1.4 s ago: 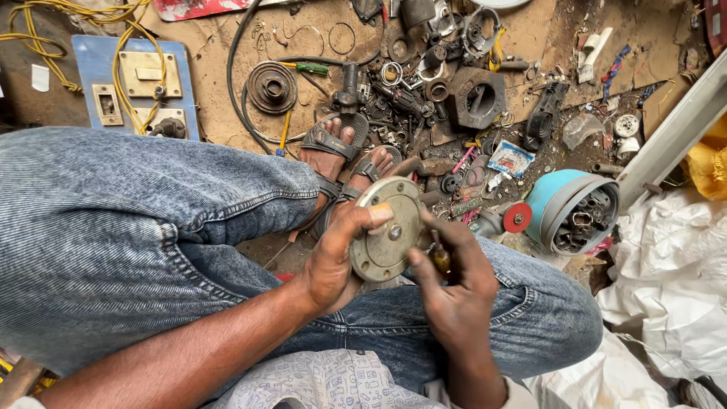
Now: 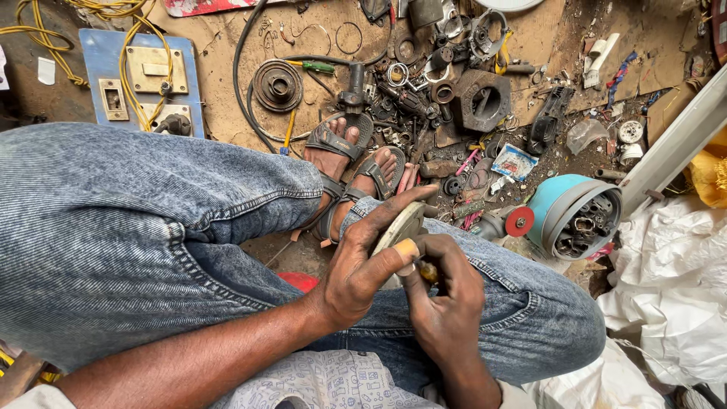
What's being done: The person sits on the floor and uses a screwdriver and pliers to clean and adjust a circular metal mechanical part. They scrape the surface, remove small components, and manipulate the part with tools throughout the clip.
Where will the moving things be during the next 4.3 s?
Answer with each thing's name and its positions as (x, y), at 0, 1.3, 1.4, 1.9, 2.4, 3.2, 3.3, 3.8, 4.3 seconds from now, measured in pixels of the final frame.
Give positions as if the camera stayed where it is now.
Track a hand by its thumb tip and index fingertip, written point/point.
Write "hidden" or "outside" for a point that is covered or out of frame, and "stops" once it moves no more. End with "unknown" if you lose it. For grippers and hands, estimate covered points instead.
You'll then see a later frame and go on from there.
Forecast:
screwdriver with dark yellow handle: (427, 272) (487, 276) (496, 269) (487, 271) (480, 252) (492, 273) (473, 274) (455, 264) (421, 270)
left hand: (407, 250)/(432, 187) (373, 194)/(412, 172) (372, 193)/(407, 168) (370, 196)/(409, 188) (368, 195)/(398, 200) (368, 189)/(393, 157) (368, 189)/(394, 154) (361, 186)/(396, 170) (358, 193)/(391, 214)
right hand: (399, 260)/(412, 251) (459, 250)/(474, 239) (466, 250)/(479, 242) (457, 250)/(467, 248) (455, 237)/(461, 226) (462, 248)/(472, 231) (440, 255)/(454, 234) (428, 261)/(439, 232) (386, 284)/(403, 243)

